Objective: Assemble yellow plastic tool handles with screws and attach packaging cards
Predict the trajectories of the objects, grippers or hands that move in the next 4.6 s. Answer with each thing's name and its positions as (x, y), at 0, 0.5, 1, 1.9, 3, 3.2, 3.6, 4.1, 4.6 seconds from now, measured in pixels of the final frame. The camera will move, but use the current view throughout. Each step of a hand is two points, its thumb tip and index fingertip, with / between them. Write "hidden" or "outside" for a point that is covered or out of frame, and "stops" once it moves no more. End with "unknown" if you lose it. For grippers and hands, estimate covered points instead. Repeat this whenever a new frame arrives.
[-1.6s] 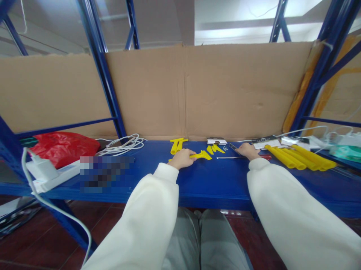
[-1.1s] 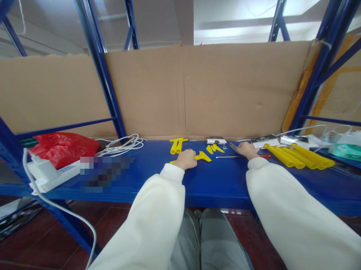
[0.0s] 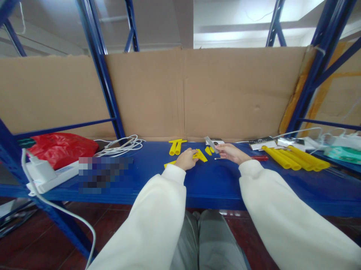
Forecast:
metal scraper blade: (211, 144) (207, 152) (206, 153) (212, 156) (205, 150) (205, 150) (204, 150) (205, 149) (207, 152)
left hand: (196, 157)/(198, 152) (196, 157)/(200, 151) (199, 158)/(203, 151) (202, 160)/(210, 154) (197, 155)/(203, 150) stops
right hand: (211, 147)/(216, 148) (206, 156)/(213, 158) (206, 158)/(211, 159) (205, 152)/(210, 153) (203, 154)/(207, 156) stops

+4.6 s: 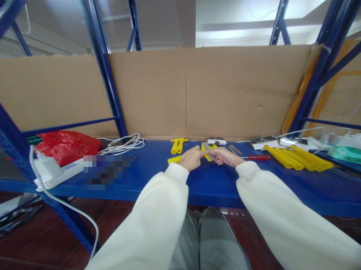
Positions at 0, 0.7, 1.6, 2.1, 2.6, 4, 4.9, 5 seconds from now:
metal scraper blade: (208, 151) (214, 155) (205, 155) stops
left hand: (199, 155)/(207, 151) (204, 157)/(213, 155) (198, 157)/(204, 155) (193, 159)/(202, 157) (193, 159)/(201, 157) stops
right hand: (206, 153)/(210, 154) (208, 147)/(213, 150) (215, 145)/(216, 145) (221, 143)/(220, 142) (229, 139)/(227, 139) (231, 151)/(225, 150) (222, 146)/(217, 149) (220, 147)/(218, 150)

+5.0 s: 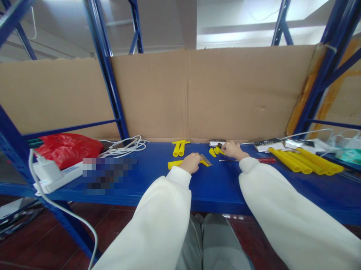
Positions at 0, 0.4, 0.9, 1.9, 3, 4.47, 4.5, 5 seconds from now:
metal scraper blade: (206, 160) (207, 160) (207, 160) (208, 162) (211, 162) (215, 162) (215, 163) (214, 159)
yellow plastic clamp plate: (221, 151) (220, 150) (222, 145) (211, 157) (209, 161) stops
left hand: (196, 162)/(202, 162) (197, 162)/(202, 162) (198, 162)/(204, 162) (200, 164)/(204, 158) (200, 164)/(207, 158) (205, 163)/(212, 158) (205, 163)/(212, 158) (204, 162)/(209, 157)
right hand: (223, 149)/(221, 152) (222, 151)/(221, 150) (226, 143)/(225, 144) (208, 155)/(211, 155) (203, 157)/(210, 158) (208, 154)/(212, 154) (208, 154)/(212, 154) (235, 154)/(227, 152)

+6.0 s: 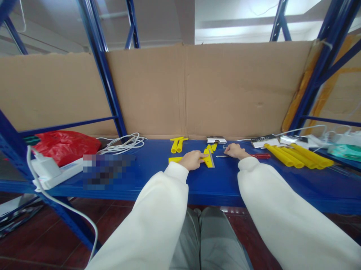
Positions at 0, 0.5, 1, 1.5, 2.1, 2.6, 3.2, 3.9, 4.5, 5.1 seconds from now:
yellow plastic clamp plate: (209, 159) (209, 159) (209, 158) (209, 159) (210, 159) (208, 156) (205, 153) (206, 153) (202, 148) (203, 149)
left hand: (202, 160)/(208, 156) (203, 161)/(209, 157) (203, 160)/(210, 156) (203, 160)/(209, 157) (203, 160)/(210, 158) (201, 157)/(206, 154) (199, 155)/(203, 148) (197, 153)/(202, 149) (197, 150)/(202, 146) (199, 151)/(204, 147)
right hand: (224, 152)/(224, 153) (209, 151)/(210, 152) (210, 149)/(209, 150) (209, 151)/(210, 152) (208, 152)/(208, 152) (208, 149)/(208, 145) (204, 154)/(207, 153) (204, 152)/(207, 152) (230, 149)/(223, 147) (230, 150)/(225, 149)

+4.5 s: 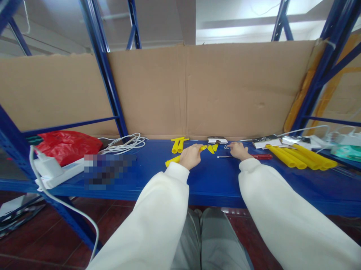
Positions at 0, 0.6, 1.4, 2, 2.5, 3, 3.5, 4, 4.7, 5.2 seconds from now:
yellow plastic scraper handle: (188, 156) (188, 156) (189, 156) (193, 145) (194, 161) stops
metal scraper blade: hidden hidden hidden (198, 125) (199, 144) (201, 148) stops
yellow plastic clamp plate: (203, 149) (203, 149) (203, 149) (198, 130) (199, 148) (201, 151) (201, 151) stops
left hand: (198, 150)/(203, 146) (200, 151)/(204, 148) (200, 151)/(204, 147) (200, 136)/(201, 137) (201, 152)/(201, 148) (203, 156)/(205, 153) (203, 155)/(204, 152) (205, 153)/(207, 149) stops
right hand: (231, 150)/(224, 147) (231, 151)/(226, 150) (227, 147)/(226, 147) (221, 145)/(220, 147) (218, 144)/(219, 145) (209, 149)/(211, 149) (207, 148)/(209, 150) (205, 150)/(207, 151) stops

